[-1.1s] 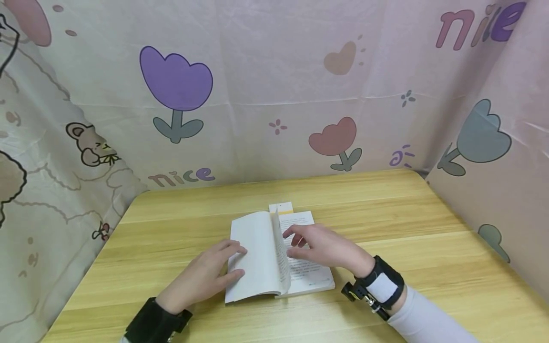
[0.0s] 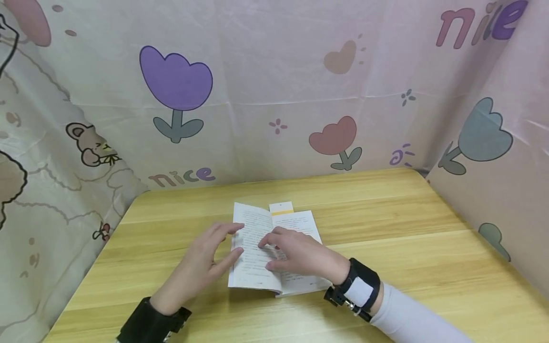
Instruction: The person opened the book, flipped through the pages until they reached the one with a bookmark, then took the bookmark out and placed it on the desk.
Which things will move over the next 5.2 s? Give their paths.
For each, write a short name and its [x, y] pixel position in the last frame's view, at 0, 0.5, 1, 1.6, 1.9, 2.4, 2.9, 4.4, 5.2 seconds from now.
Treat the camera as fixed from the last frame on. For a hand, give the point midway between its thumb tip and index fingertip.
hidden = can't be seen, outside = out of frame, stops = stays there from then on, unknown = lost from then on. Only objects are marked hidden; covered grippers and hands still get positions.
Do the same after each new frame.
left hand: [236, 241] [244, 249] [245, 264] [245, 282] unknown
right hand: [257, 261] [252, 271] [253, 273] [268, 259] [293, 256] [316, 247] [312, 242] [306, 234] [276, 243]

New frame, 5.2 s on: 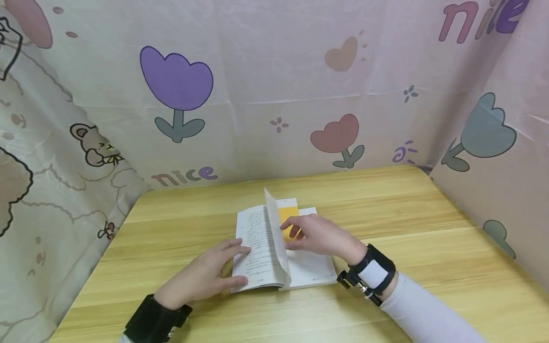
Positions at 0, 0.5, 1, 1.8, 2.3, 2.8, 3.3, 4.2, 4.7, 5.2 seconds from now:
yellow and white bookmark: [288, 215] [288, 215] [288, 215] [288, 215] [283, 228] [283, 227] [282, 227] [337, 210] [350, 216] [353, 221]
left hand: [242, 269] [233, 248] [244, 256] [250, 276] [252, 278] [251, 278] stops
right hand: [278, 241] [267, 248] [260, 251] [285, 219] [289, 214] [287, 204] [283, 206] [340, 190] [354, 196] [357, 202]

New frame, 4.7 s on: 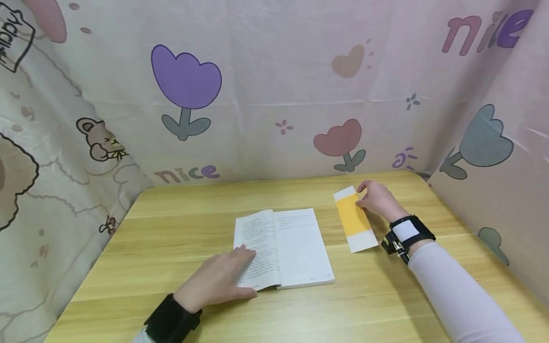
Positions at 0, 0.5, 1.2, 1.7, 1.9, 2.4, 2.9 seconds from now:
right hand: [355, 199] [358, 206] [348, 213] [344, 216] stops

